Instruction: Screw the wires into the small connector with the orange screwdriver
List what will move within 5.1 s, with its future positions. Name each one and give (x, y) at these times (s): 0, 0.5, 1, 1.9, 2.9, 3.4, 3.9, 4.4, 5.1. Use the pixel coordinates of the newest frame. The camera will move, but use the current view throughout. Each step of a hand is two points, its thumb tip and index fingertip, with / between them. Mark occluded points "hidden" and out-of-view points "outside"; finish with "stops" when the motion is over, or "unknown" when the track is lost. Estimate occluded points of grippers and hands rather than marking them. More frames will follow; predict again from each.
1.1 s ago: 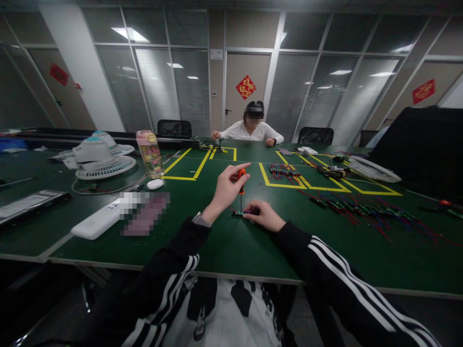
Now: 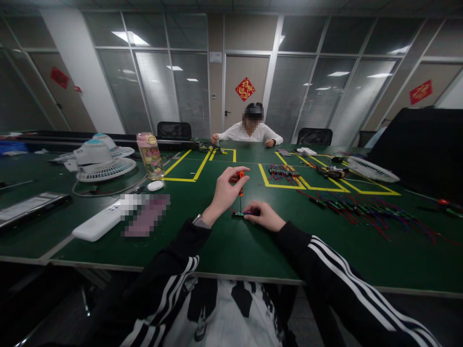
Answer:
left hand: (248, 177)/(249, 170) (244, 174)/(246, 167) (245, 175)/(252, 168) (240, 172)/(247, 165) (246, 176)/(252, 171) stops

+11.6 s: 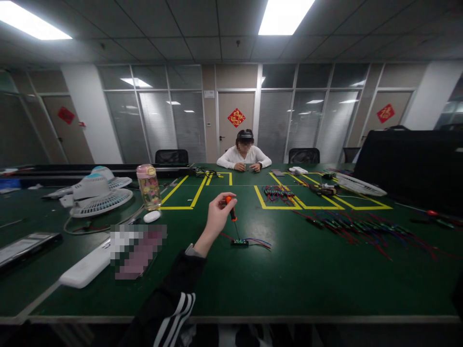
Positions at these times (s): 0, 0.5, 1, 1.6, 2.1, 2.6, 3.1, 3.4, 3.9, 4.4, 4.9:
left hand: (236, 200)/(236, 197) (236, 200)/(235, 197) (232, 197)/(239, 194) (240, 200)/(242, 196) stops

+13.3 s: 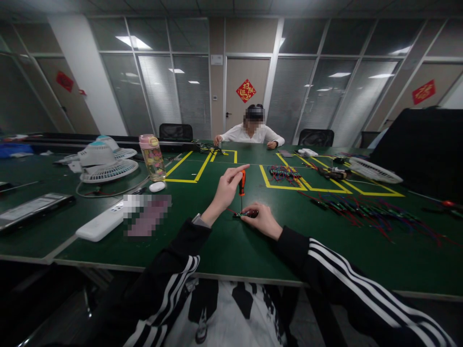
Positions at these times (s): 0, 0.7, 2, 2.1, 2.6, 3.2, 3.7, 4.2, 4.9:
left hand: (244, 174)/(248, 167) (248, 177)/(248, 170) (248, 179)/(248, 169) (245, 176)/(248, 167) (245, 175)/(251, 165) (248, 179)/(247, 166) (254, 181)/(254, 173) (259, 182)/(255, 180) (247, 175)/(255, 170)

